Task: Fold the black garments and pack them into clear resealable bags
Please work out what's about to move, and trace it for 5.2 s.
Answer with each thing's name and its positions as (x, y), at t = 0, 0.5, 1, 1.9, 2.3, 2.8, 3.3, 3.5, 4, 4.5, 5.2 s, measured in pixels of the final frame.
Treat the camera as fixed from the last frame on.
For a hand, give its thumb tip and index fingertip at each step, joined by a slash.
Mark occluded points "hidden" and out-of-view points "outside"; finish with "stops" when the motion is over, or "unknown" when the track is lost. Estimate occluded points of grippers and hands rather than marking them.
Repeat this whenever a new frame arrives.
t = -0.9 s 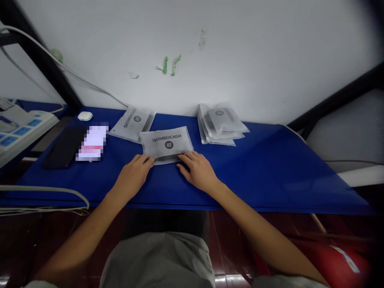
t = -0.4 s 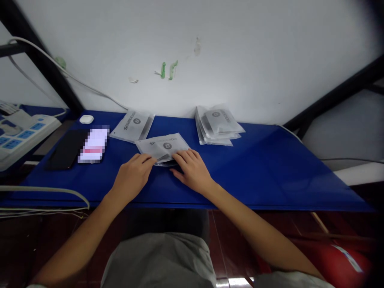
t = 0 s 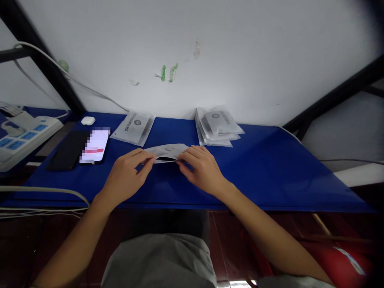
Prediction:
frosted ROCKBROS bag with black garment: (166, 153) (168, 155) (171, 155) (175, 156) (180, 158) (181, 158) (180, 156) (180, 155) (177, 154) (166, 149) (164, 155)
left hand: (153, 158)/(157, 161) (154, 164)/(154, 157) (148, 156)/(152, 156) (147, 158)/(151, 160) (151, 160)/(156, 161) (150, 161)/(155, 163) (150, 161)/(154, 162) (154, 162)/(157, 161) (150, 159)/(155, 162) (142, 159)/(147, 160) (145, 172)/(148, 171)
right hand: (179, 160)/(178, 162) (185, 154)/(182, 159) (181, 158)/(177, 157) (170, 158)/(166, 159) (160, 160)/(157, 160) (161, 160)/(160, 163) (165, 160)/(164, 162) (165, 159)/(164, 162) (164, 160)/(164, 163) (181, 158)/(179, 160) (196, 160)/(191, 158)

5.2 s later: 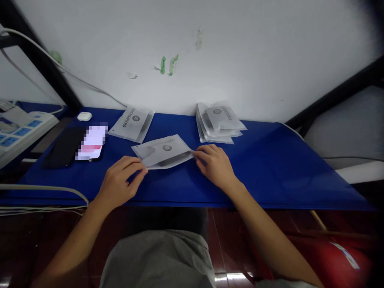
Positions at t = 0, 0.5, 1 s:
left hand: (143, 170)/(147, 169) (152, 162)/(150, 148) (142, 162)/(140, 154)
right hand: (197, 157)/(192, 155) (184, 162)/(183, 157) (186, 153)/(183, 145)

